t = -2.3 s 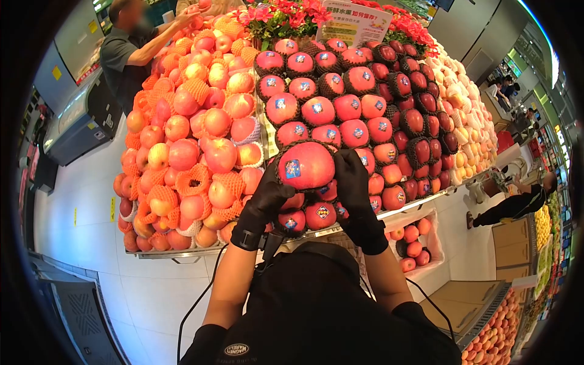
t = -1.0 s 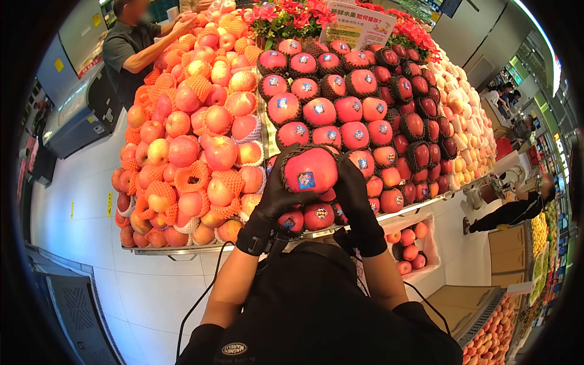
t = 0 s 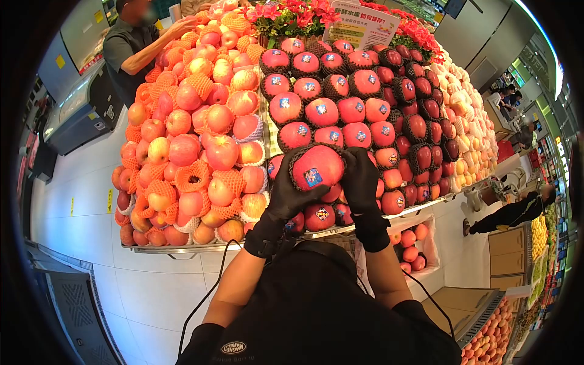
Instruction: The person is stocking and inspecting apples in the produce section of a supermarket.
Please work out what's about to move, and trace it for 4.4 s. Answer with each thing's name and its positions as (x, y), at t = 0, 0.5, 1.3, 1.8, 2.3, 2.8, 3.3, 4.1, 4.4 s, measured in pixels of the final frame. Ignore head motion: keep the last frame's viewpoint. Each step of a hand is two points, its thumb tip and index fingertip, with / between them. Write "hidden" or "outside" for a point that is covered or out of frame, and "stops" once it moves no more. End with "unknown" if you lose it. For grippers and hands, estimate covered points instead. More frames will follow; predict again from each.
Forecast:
red apple in black foam net: (318, 168) (324, 169) (326, 174) (320, 158) (334, 168) (332, 172) (342, 167) (340, 150) (322, 151)
left hand: (328, 190)/(307, 150) (331, 194)/(312, 147) (310, 167)/(307, 145) (302, 157)/(304, 136) (307, 156)/(308, 145) (295, 155)/(297, 151) (317, 163)/(317, 145) (328, 183)/(307, 145) (341, 184)/(302, 131)
right hand: (347, 156)/(347, 151) (341, 176)/(336, 158) (326, 178)/(340, 141) (323, 181)/(335, 144) (333, 191)/(353, 140) (330, 191)/(356, 141) (338, 190)/(362, 138) (341, 160)/(343, 146) (325, 174)/(333, 151)

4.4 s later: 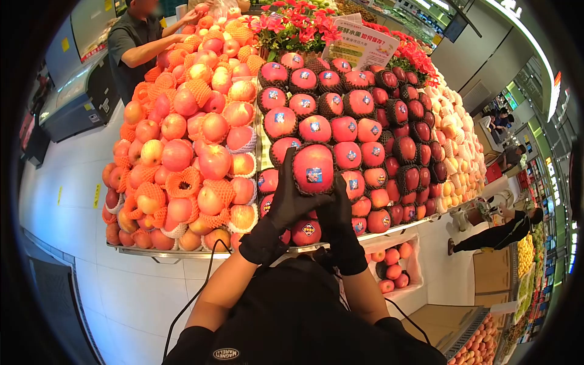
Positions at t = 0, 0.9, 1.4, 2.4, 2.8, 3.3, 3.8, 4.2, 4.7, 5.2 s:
red apple in black foam net: (314, 169) (328, 188) (324, 182) (370, 158) (359, 142) (276, 174) (280, 186) stops
left hand: (330, 202)/(296, 148) (315, 208)/(309, 155) (334, 208)/(319, 163) (269, 192)/(261, 175) (263, 193)/(253, 177) (277, 203)/(248, 169) (283, 208)/(263, 171) (287, 208)/(275, 169) (282, 208)/(266, 167) (280, 211)/(267, 168)
right hand: (315, 192)/(325, 169) (349, 184)/(337, 172) (334, 197)/(335, 161) (363, 175)/(378, 139) (356, 160)/(371, 119) (281, 195)/(281, 149) (311, 198)/(310, 155) (318, 201)/(321, 163) (340, 201)/(352, 173) (357, 210)/(368, 188)

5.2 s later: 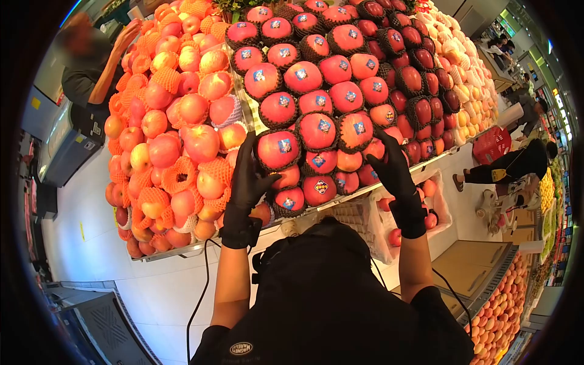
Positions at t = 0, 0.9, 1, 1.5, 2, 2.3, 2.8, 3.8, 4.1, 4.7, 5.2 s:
large red apple with blue sticker: (396, 237) (396, 237) (396, 237) (396, 237) (396, 237) (396, 237) (396, 237) (396, 232) (408, 220) (439, 201) (445, 209)
left hand: (282, 177)/(254, 135) (287, 171)/(256, 143) (287, 169)/(258, 144) (339, 177)/(335, 168) (369, 188)/(368, 177) (385, 196)/(385, 186) (388, 212)/(389, 201) unknown
right hand: (368, 158)/(376, 131) (406, 173)/(412, 155) (412, 177)/(417, 159) (425, 195)/(426, 199) (438, 213)/(437, 210) (435, 228)/(434, 223) (410, 237)/(413, 233) (392, 236)/(403, 228) (407, 220)/(411, 211) (444, 207)/(444, 187) (453, 203)/(445, 182)

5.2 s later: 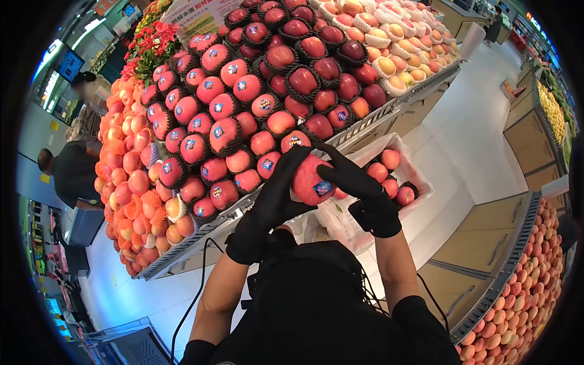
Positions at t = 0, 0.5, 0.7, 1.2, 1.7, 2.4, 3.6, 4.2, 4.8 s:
large red apple with blue sticker: (313, 180) (294, 154) (289, 155) (273, 154) (236, 149) (176, 151) (146, 144) (149, 148) (143, 148)
left hand: (317, 206)/(305, 150) (312, 182)/(275, 130) (305, 182)/(266, 129) (288, 178)/(245, 132) (234, 178)/(204, 129) (169, 176)/(148, 139) (136, 156)/(148, 143) (142, 158)/(151, 142) (155, 165)/(141, 147)
right hand: (318, 169)/(316, 146) (320, 154)/(315, 133) (311, 155)/(307, 132) (295, 152)/(288, 141) (260, 137)/(255, 132) (191, 157)/(192, 135) (152, 162)/(155, 114) (148, 170)/(136, 131) (160, 151)/(158, 125)

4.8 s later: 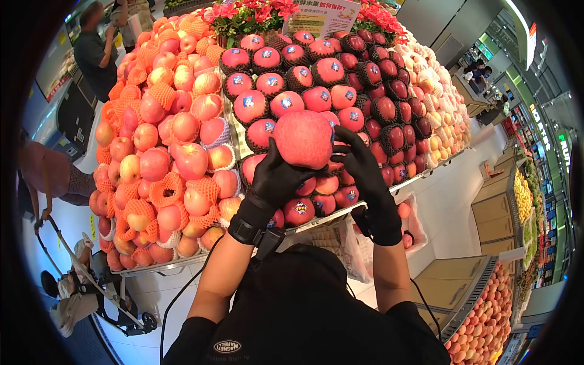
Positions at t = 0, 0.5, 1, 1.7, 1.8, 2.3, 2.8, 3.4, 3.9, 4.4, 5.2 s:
large red apple with blue sticker: (304, 140) (308, 149) (320, 149) (321, 159) (320, 157) (323, 157) (313, 148) (339, 147) (354, 144) (344, 147) (333, 158)
left hand: (316, 170)/(307, 138) (318, 175)/(298, 141) (292, 141)/(300, 142) (337, 194)/(312, 126) (334, 185)/(310, 129) (304, 165)/(313, 154) (338, 173)/(313, 138) (355, 172)/(331, 132) (366, 159)/(337, 129) (348, 162)/(347, 143) (332, 170)/(337, 155)
right hand: (340, 160)/(338, 128) (336, 157)/(325, 127) (324, 173)/(347, 124) (311, 194)/(347, 138) (313, 192)/(345, 136) (319, 182)/(341, 133) (352, 173)/(352, 176) (385, 200)/(381, 207) (371, 239)/(367, 243) (362, 254)/(361, 252) (394, 235)/(393, 238)

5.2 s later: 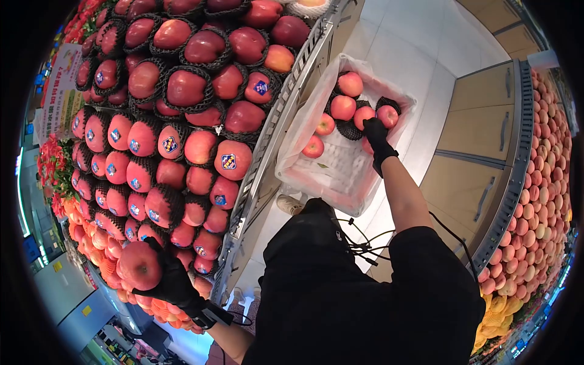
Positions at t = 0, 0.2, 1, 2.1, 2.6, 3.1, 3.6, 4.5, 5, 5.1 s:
large red apple with blue sticker: (141, 266) (142, 260) (146, 256) (150, 239) (151, 239) (153, 242) (153, 244) (148, 278) (162, 270) (162, 275)
black foam net sleeve: (349, 130) (349, 130) (349, 130) (349, 130) (349, 130) (350, 131) (351, 138) (312, 119) (187, 170) (169, 186)
left hand: (156, 257)/(139, 259) (161, 248)/(139, 251) (167, 239)/(140, 244) (171, 228)/(141, 231) (175, 227)/(142, 231) (177, 232)/(142, 232) (180, 236)/(156, 228) (165, 267)/(139, 279) (178, 279)/(165, 269) (173, 286)/(165, 270)
right hand: (364, 122)/(366, 126) (351, 116)/(351, 120) (320, 127)/(327, 120) (324, 124)/(325, 118) (329, 131)/(330, 132) (338, 137)/(344, 130) (340, 141)/(344, 145) (319, 115)/(311, 109) (185, 178)/(184, 162) (168, 196)/(165, 178)

